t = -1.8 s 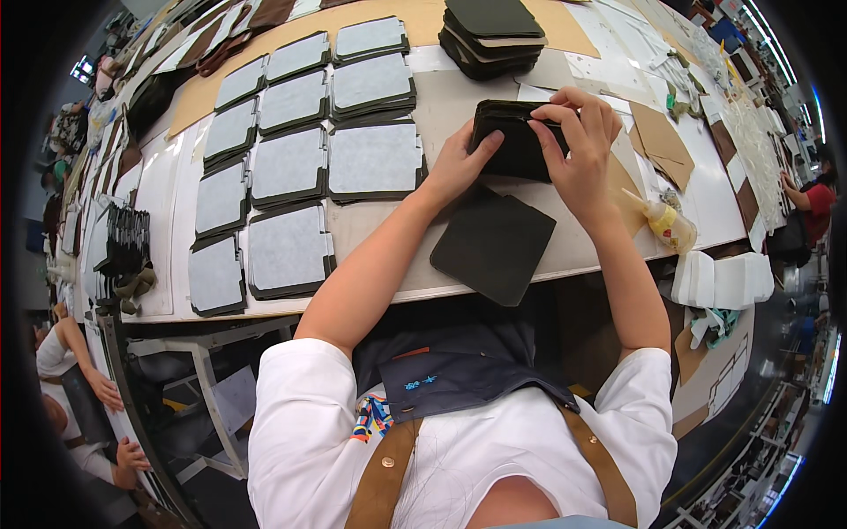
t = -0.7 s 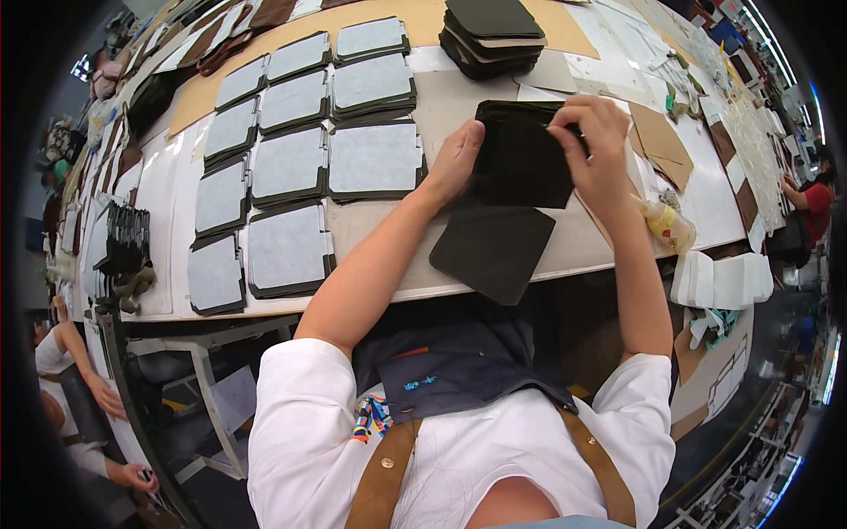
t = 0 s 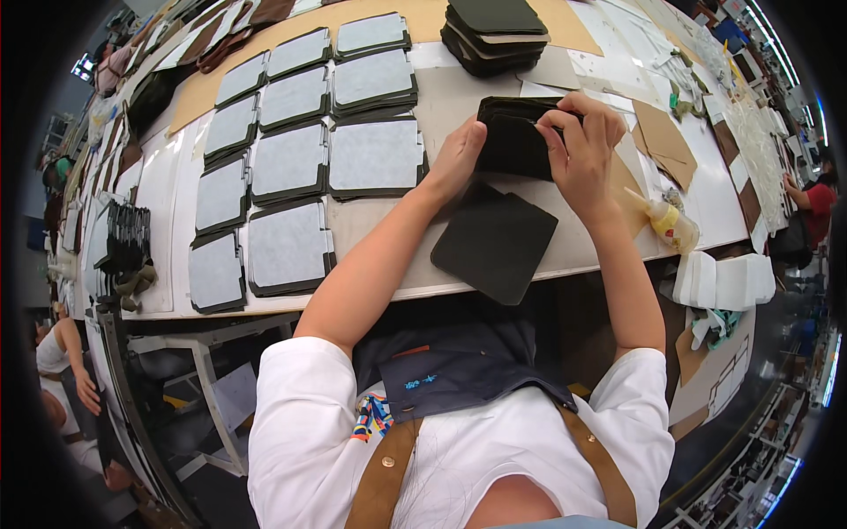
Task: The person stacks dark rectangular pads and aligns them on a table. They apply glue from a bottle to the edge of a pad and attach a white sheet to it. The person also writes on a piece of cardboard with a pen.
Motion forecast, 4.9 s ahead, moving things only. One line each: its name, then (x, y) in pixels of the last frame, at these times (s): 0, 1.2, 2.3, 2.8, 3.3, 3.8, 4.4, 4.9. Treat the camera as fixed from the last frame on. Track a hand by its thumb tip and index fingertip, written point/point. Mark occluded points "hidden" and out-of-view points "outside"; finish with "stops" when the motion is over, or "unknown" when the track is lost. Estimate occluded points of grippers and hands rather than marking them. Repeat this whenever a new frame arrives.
thick stack of dark pads: (519, 136) (518, 139) (511, 138) (521, 136) (511, 130) (502, 122) (515, 136) (518, 143)
left hand: (484, 120)/(496, 122) (512, 140)/(504, 121) (499, 132)/(500, 121) (499, 137)/(495, 124) (492, 136)/(486, 123) (483, 121)/(477, 114) (496, 135)/(485, 114) (497, 136)/(489, 115)
right hand: (542, 130)/(546, 124) (537, 106)/(538, 103) (528, 131)/(527, 119) (533, 152)/(561, 122) (530, 163)/(549, 128) (533, 165)/(551, 128) (547, 141)/(556, 125) (567, 126)/(556, 129)

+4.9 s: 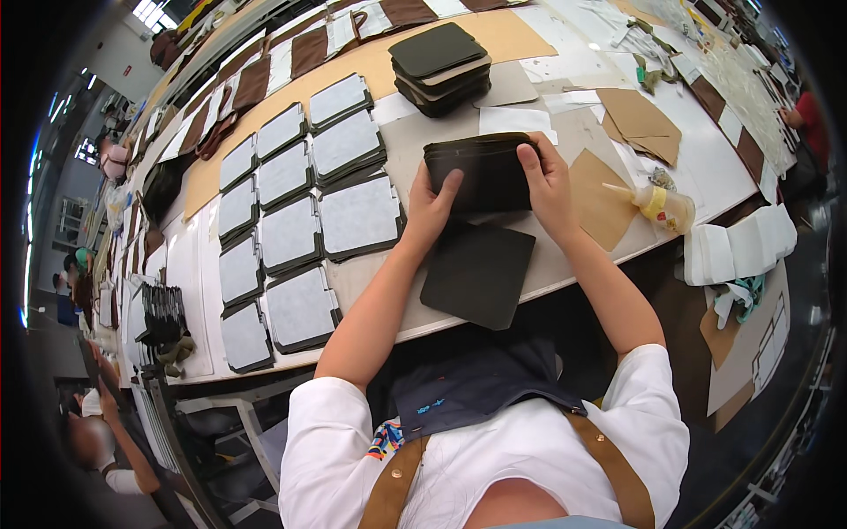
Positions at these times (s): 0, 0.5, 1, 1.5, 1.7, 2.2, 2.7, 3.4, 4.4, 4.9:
thick stack of dark pads: (482, 173) (460, 143) (486, 157) (480, 150) (476, 152) (470, 150) (486, 157) (485, 158) (485, 168) (481, 172)
left hand: (461, 172)/(452, 153) (428, 151)/(430, 136) (466, 161)/(447, 137) (463, 161)/(443, 135) (459, 168)/(443, 140) (460, 178)/(440, 144) (457, 123)/(454, 124) (454, 128)/(451, 129) (439, 139)/(436, 142) (437, 132)/(441, 139)
right hand: (518, 144)/(514, 149) (502, 162)/(505, 146) (504, 162)/(519, 134) (491, 166)/(511, 135) (491, 175)/(505, 143) (491, 179)/(501, 139) (497, 180)/(504, 147) (491, 183)/(520, 135) (485, 202)/(535, 137) (511, 196)/(508, 168)

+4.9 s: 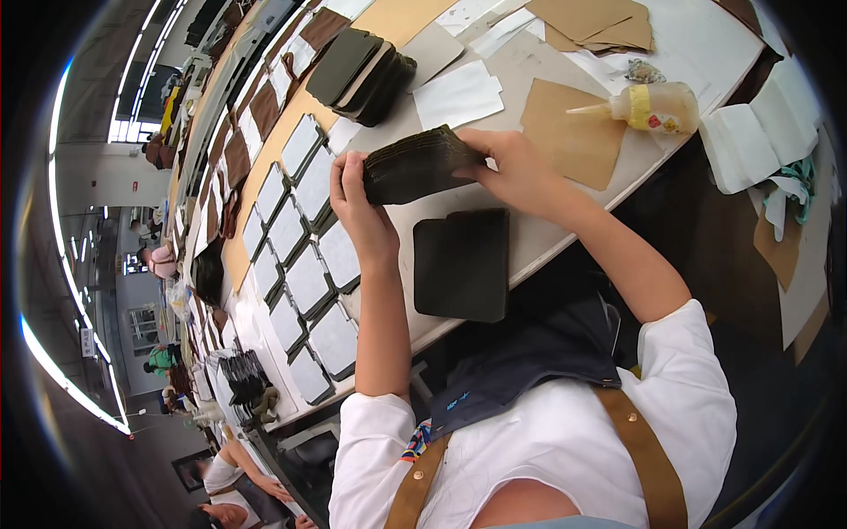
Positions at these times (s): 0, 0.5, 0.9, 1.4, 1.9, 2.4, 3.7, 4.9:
thick stack of dark pads: (421, 167) (425, 163) (425, 167) (436, 158) (408, 137) (432, 152) (424, 156) (435, 154)
left hand: (356, 155)/(368, 156) (372, 155)/(372, 150) (367, 153)/(383, 157) (426, 172)/(407, 152) (393, 170)/(398, 153) (423, 173)/(422, 160) (422, 175)/(413, 163) (417, 161)/(399, 146)
right hand: (466, 175)/(449, 148) (469, 183)/(459, 149) (462, 180)/(455, 153) (468, 171)/(461, 149) (439, 154)/(439, 132) (464, 158)/(454, 125) (477, 149)/(461, 130) (460, 160)/(457, 131)

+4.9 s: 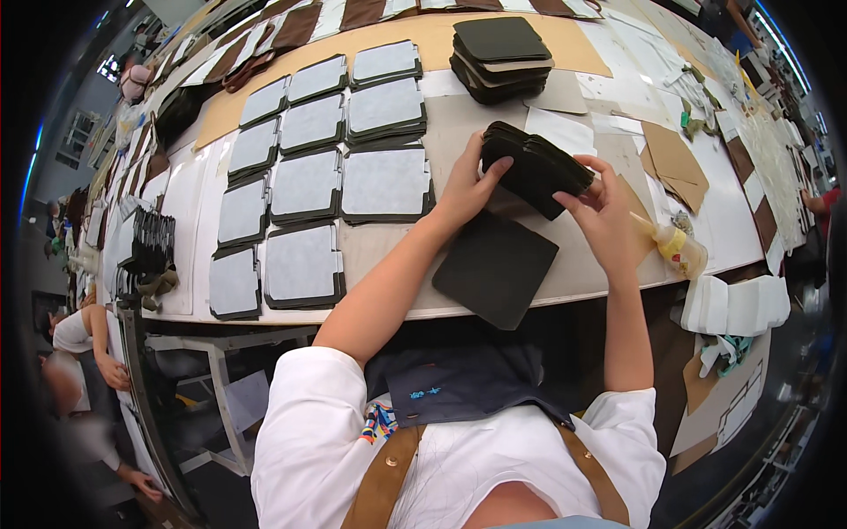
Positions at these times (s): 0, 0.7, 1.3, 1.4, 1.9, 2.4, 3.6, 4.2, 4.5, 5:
thick stack of dark pads: (535, 168) (537, 159) (521, 183) (517, 184) (537, 146) (525, 149) (528, 162) (530, 187) stops
left hand: (513, 160)/(502, 137) (505, 161)/(496, 145) (473, 130)/(495, 144) (475, 132)/(494, 144) (482, 130)/(509, 137) (507, 159)/(503, 142) (514, 154)/(508, 140) (512, 164)/(491, 134) (540, 213)/(546, 173) unknown
right hand: (559, 189)/(568, 168) (543, 193)/(547, 176) (545, 203)/(541, 177) (544, 203)/(539, 177) (558, 171)/(551, 155) (564, 175)/(567, 153) (552, 176)/(567, 154) (550, 194)/(583, 171) (551, 195)/(585, 169) (556, 195)/(590, 167)

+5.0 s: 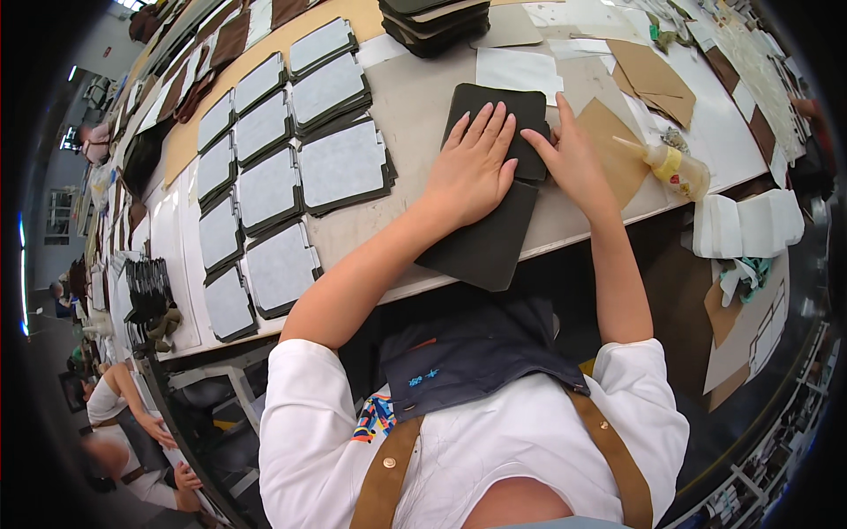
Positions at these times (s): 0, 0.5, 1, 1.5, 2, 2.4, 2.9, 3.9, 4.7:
thick stack of dark pads: (496, 132) (498, 129) (492, 109) (496, 105) (491, 104) (483, 94) (442, 90) (425, 75) (454, 75)
white lining sheet: (519, 74) (519, 74) (519, 74) (519, 74) (519, 74) (530, 68) (536, 65) (548, 63) (543, 64)
right hand: (528, 134)/(560, 97) (528, 130)/(551, 106) (527, 117)/(533, 84) (525, 117)/(545, 79) (489, 110)/(528, 33) (514, 74)/(510, 74) (511, 90)/(518, 63) (512, 87)/(503, 63) (511, 106)/(494, 71)

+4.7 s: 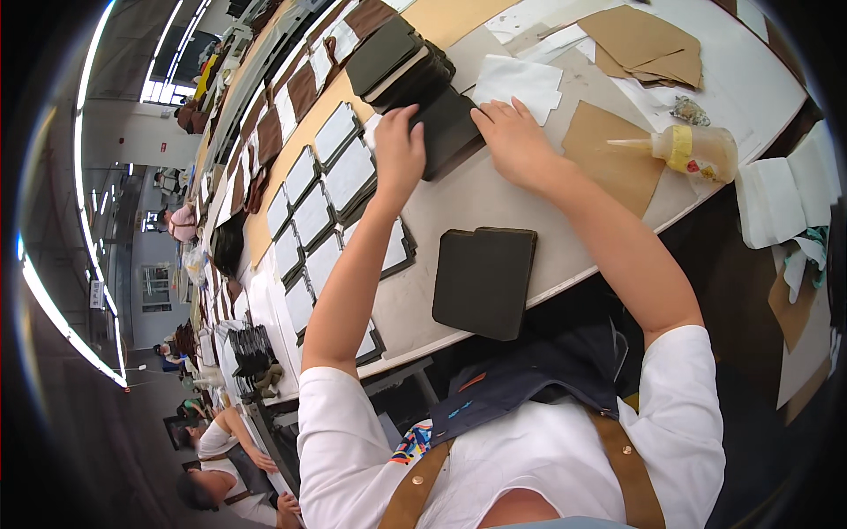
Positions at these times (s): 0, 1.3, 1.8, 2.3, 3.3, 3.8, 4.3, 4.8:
stack of dark notched pads: (483, 282) (483, 282) (483, 282) (483, 282) (495, 312) (505, 315) (502, 253) (491, 251)
left hand: (417, 124)/(408, 109) (496, 144)/(473, 98) (492, 142)/(471, 99) (425, 198)/(434, 177) (437, 310)/(459, 306) (466, 304)/(484, 304) (471, 277)/(457, 253) (438, 243)/(442, 233)
right hand: (506, 142)/(478, 112) (504, 134)/(477, 95) (469, 163)/(463, 100) (581, 282)/(563, 268) (535, 322)/(525, 318) (541, 327)/(534, 307) (542, 266)/(529, 244) (533, 264)/(530, 233)

